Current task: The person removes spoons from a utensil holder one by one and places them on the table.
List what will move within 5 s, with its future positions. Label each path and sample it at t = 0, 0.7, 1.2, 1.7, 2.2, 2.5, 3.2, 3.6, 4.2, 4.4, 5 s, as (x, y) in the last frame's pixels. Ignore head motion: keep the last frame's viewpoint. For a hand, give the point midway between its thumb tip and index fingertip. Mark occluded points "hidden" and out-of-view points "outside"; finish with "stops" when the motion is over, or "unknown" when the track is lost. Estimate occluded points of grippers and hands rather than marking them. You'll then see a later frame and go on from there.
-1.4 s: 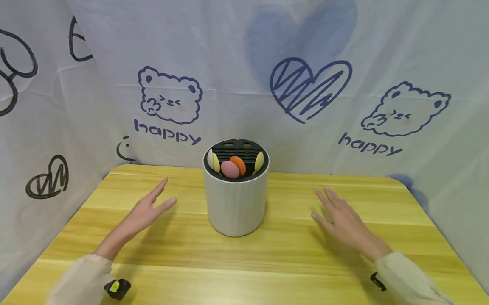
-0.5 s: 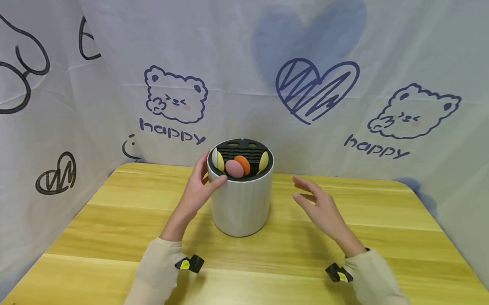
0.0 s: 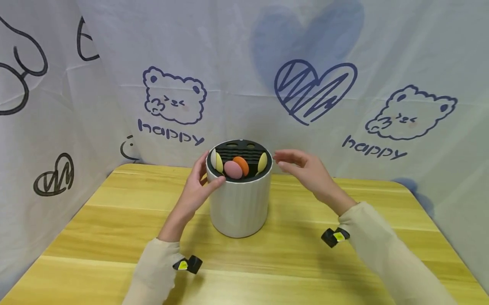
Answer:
yellow long-handled spoon: (262, 162) (262, 162) (259, 164) (257, 160) (257, 156) (256, 150) (263, 131) (268, 119) (275, 104) (284, 95) (287, 116)
right hand: (273, 159) (263, 154) (261, 161) (260, 159) (259, 153) (259, 147) (265, 127) (269, 119) (277, 106) (281, 98) (284, 117)

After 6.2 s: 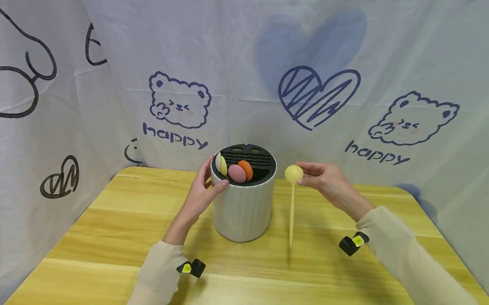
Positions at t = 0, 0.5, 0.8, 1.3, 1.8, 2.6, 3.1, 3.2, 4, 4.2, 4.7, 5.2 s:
yellow long-handled spoon: (293, 174) (288, 193) (286, 201) (283, 207) (281, 210) (279, 216) stops
right hand: (292, 172) (287, 189) (285, 195) (281, 202) (280, 204) (278, 210) (279, 209) (279, 209) (280, 208) (281, 204) (287, 189) (283, 175)

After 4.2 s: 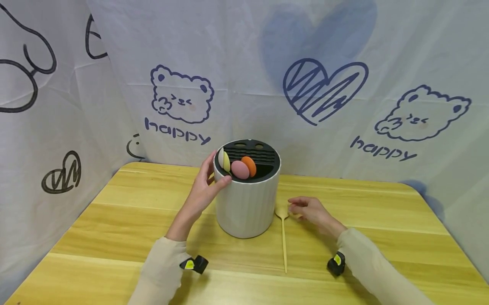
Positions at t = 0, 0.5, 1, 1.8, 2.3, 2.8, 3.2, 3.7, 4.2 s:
orange long-handled spoon: (250, 165) (250, 165) (250, 165) (250, 165) (249, 165) (248, 163) (248, 162) (251, 155) (254, 147)
right hand: (285, 201) (290, 186) (287, 171) (264, 165) (251, 166) (248, 166) (250, 165) (253, 155) (256, 144)

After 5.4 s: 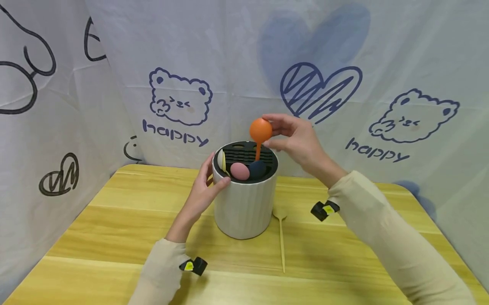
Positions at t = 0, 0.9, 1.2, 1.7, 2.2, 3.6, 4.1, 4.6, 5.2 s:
orange long-handled spoon: (261, 130) (299, 82) (293, 95) (285, 122) (288, 150) (299, 202) (297, 211) stops
right hand: (261, 132) (297, 86) (293, 97) (284, 123) (287, 150) (296, 198) (295, 206) stops

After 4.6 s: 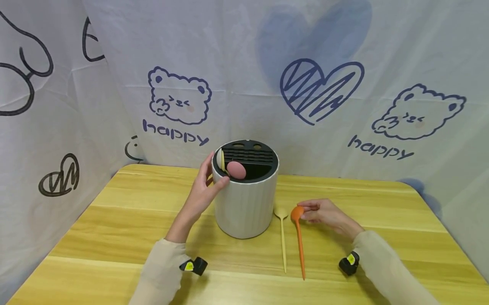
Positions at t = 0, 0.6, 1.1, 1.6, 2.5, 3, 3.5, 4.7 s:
right hand: (295, 207) (294, 208) (294, 208) (293, 206) (300, 196) (295, 190) (282, 178) (244, 163)

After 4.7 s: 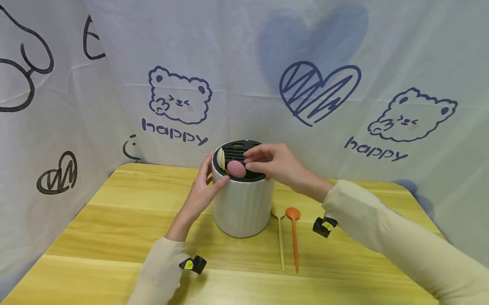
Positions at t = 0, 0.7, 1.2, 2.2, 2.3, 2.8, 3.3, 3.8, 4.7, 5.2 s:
pink long-handled spoon: (236, 169) (237, 169) (238, 166) (248, 141) (249, 138) (254, 127) (250, 111) (258, 125) (259, 173) (272, 200)
right hand: (244, 162) (240, 171) (242, 167) (251, 139) (251, 136) (256, 129) (255, 112) (259, 127) (260, 171) (271, 197)

